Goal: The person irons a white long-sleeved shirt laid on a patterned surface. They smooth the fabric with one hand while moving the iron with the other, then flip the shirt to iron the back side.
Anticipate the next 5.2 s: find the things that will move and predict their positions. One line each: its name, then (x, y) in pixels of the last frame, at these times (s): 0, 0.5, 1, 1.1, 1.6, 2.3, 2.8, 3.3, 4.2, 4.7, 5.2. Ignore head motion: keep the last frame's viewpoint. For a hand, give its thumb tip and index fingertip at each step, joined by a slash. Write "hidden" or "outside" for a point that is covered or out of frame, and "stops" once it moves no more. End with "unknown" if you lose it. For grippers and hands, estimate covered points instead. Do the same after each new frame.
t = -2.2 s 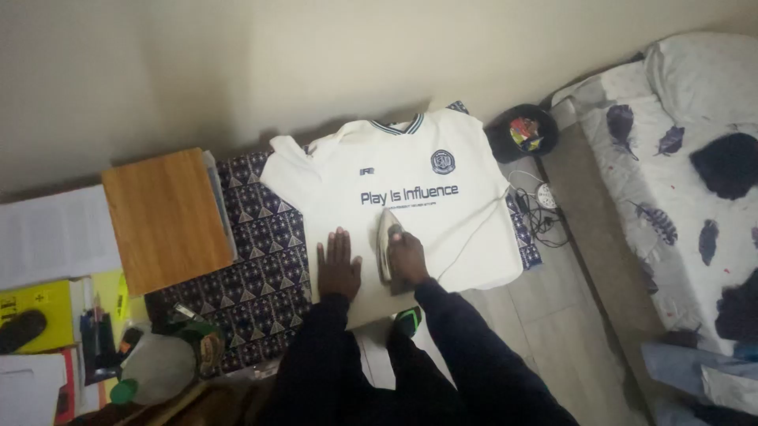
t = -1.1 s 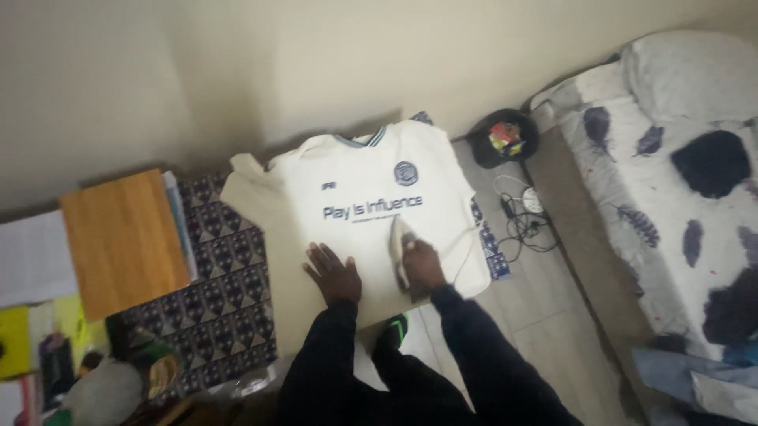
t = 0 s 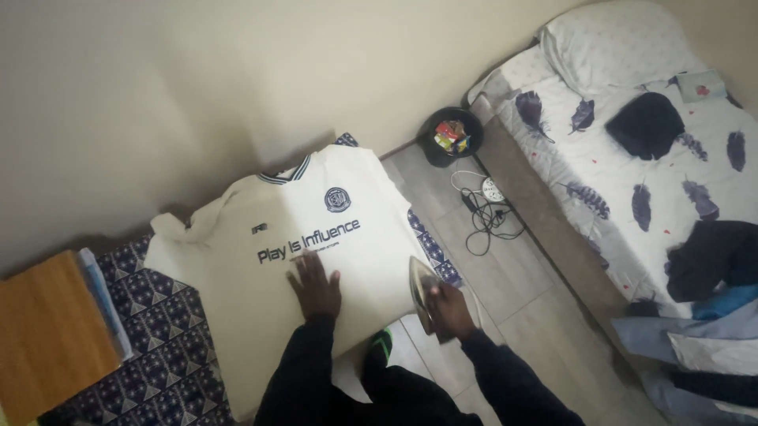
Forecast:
clothes iron with cord: (428, 298) (408, 239) (410, 234) (412, 234) (421, 250) (427, 291) (383, 328) (378, 287) (321, 350) (294, 335) (268, 337)
left hand: (344, 274)/(314, 253) (343, 259)/(310, 243) (335, 254)/(302, 238) (336, 255)/(304, 239) (367, 294)/(354, 264) (333, 338)/(304, 311) (315, 360)/(268, 331) (309, 356)/(270, 333) (249, 395)/(239, 394) (247, 394)/(239, 396) (245, 399)/(239, 401)
right hand: (431, 288)/(430, 288) (409, 227)/(408, 234) (414, 221)/(413, 230) (416, 218)/(415, 228) (427, 235)/(424, 245) (427, 283)/(424, 283) (382, 328)/(384, 326) (369, 281)/(374, 286) (309, 356)/(313, 349) (294, 348)/(285, 337) (264, 347)/(263, 344)

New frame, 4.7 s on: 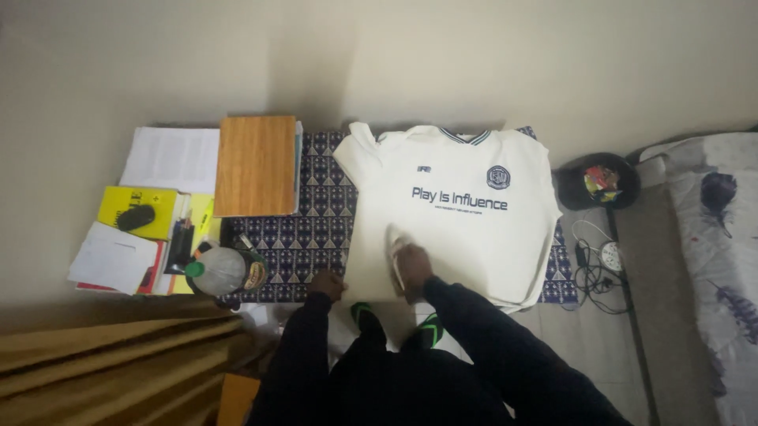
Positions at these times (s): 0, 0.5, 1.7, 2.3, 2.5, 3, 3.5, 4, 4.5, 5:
clothes iron with cord: (403, 263) (381, 253) (485, 261) (496, 262) (500, 264) (504, 260) (507, 263) (507, 263) (507, 263) (540, 264)
left hand: (348, 284)/(340, 283) (346, 287)/(340, 286) (437, 279)/(425, 241) (512, 262)/(500, 248) (513, 263)/(501, 255) (516, 259)/(504, 253) (456, 254)/(454, 253) (454, 264)/(453, 264) (449, 265)/(446, 260) (454, 282)/(453, 246)
right hand: (402, 270)/(400, 258) (380, 256)/(379, 254) (500, 250)/(502, 253) (537, 309)/(543, 301) (606, 298)/(603, 296) (608, 268)/(617, 262) (552, 276)/(566, 273) (546, 282)/(553, 282) (540, 246)/(542, 249) (549, 253)/(552, 252)

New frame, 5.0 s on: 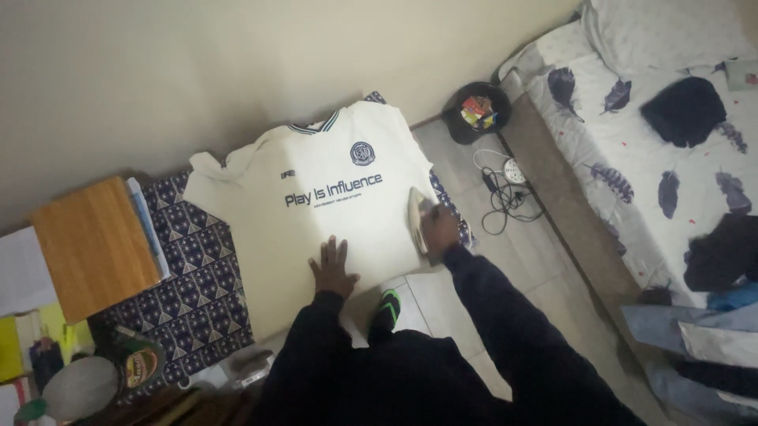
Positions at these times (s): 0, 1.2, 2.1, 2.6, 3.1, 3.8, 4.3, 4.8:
clothes iron with cord: (424, 225) (361, 242) (277, 220) (266, 222) (277, 174) (393, 200) (481, 216) (471, 217)
left hand: (358, 276)/(342, 242) (299, 281)/(261, 268) (248, 257)/(244, 249) (247, 225)/(246, 215) (285, 212)/(251, 191) (275, 229)/(248, 206) (266, 260)/(241, 254) (254, 276)/(239, 279)
right hand: (422, 215)/(427, 211) (353, 232)/(361, 234) (260, 208)/(271, 214) (240, 227)/(250, 218) (264, 159)/(272, 159) (397, 178)/(392, 184) (451, 219)/(456, 223) (444, 222)/(445, 222)

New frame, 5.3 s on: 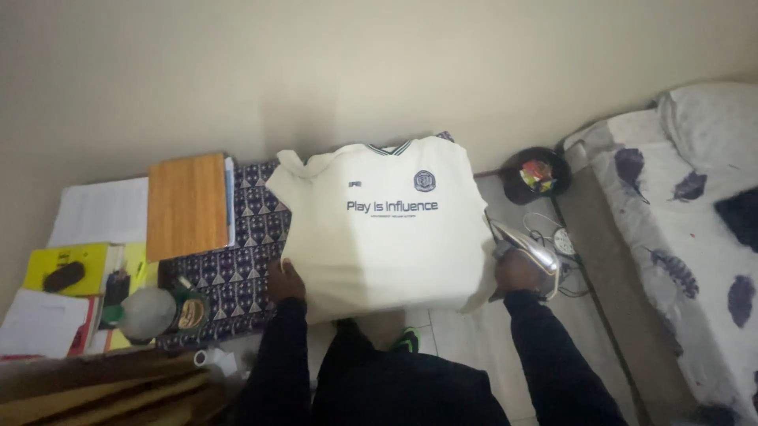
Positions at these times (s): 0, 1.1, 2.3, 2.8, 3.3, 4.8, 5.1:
clothes iron with cord: (522, 254) (541, 271) (561, 275) (422, 232) (378, 253) (368, 220) (368, 221)
white printed jersey shirt: (387, 225) (391, 258) (400, 274) (399, 270) (409, 268) (395, 248) (395, 247)
left hand: (287, 258)/(279, 261) (285, 310)/(277, 305) (323, 335)/(316, 330) (290, 253)/(284, 254) (281, 246)/(269, 252) (335, 203)/(331, 185) (332, 187)/(328, 184)
right hand: (499, 256)/(504, 253) (524, 281)/(530, 277) (535, 275)/(550, 281) (437, 199)/(427, 222) (384, 237)/(377, 248) (369, 209)/(366, 221) (366, 210)/(364, 219)

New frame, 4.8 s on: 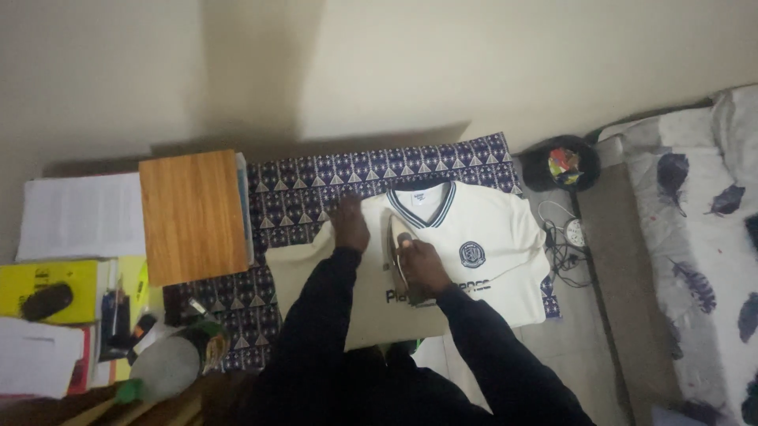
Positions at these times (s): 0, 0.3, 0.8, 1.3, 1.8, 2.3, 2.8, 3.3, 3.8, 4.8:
clothes iron with cord: (403, 256) (403, 257) (388, 248) (394, 233) (391, 235) (374, 234) (386, 221) (368, 239) (362, 238) (357, 346)
left hand: (359, 220)/(356, 197) (356, 198)/(351, 193) (355, 250)/(353, 224) (359, 249)/(350, 219) (354, 247)/(351, 224) (333, 225)/(328, 217) (327, 224)/(328, 220) (332, 224)/(328, 221) (336, 238)/(333, 225) (320, 305)/(317, 306)
right hand: (406, 244)/(400, 255) (403, 244)/(397, 252) (384, 239)/(386, 244) (392, 214)/(392, 230) (388, 232)/(385, 223) (365, 219)/(365, 224) (384, 204)/(386, 214) (362, 228)/(364, 225) (357, 236)/(360, 236) (357, 349)/(357, 336)

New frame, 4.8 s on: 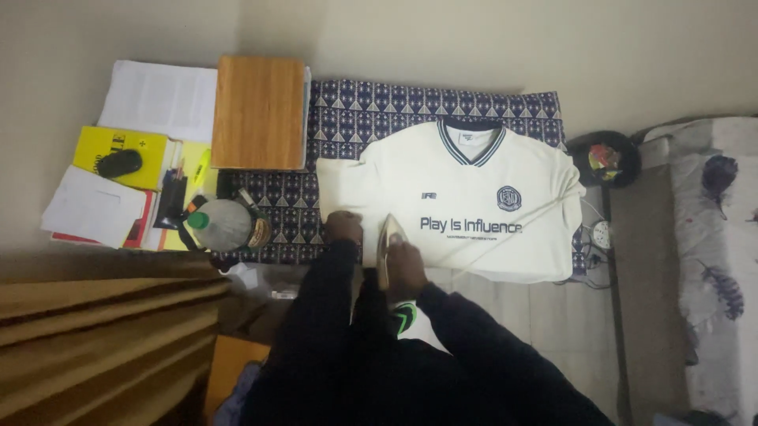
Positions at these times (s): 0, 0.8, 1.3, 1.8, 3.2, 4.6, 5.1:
clothes iron with cord: (391, 254) (379, 276) (392, 270) (411, 194) (417, 159) (459, 142) (458, 130)
left hand: (360, 216)/(357, 219) (354, 213)/(354, 211) (344, 216)/(346, 216) (395, 222)/(400, 217) (400, 177)/(387, 150) (433, 151)/(424, 126) (432, 149)/(424, 124)
right hand: (390, 257)/(391, 245) (379, 259)/(378, 269) (387, 272)/(391, 270) (403, 190)/(410, 185) (415, 147)/(418, 156) (458, 126)/(458, 143) (462, 108)/(458, 124)

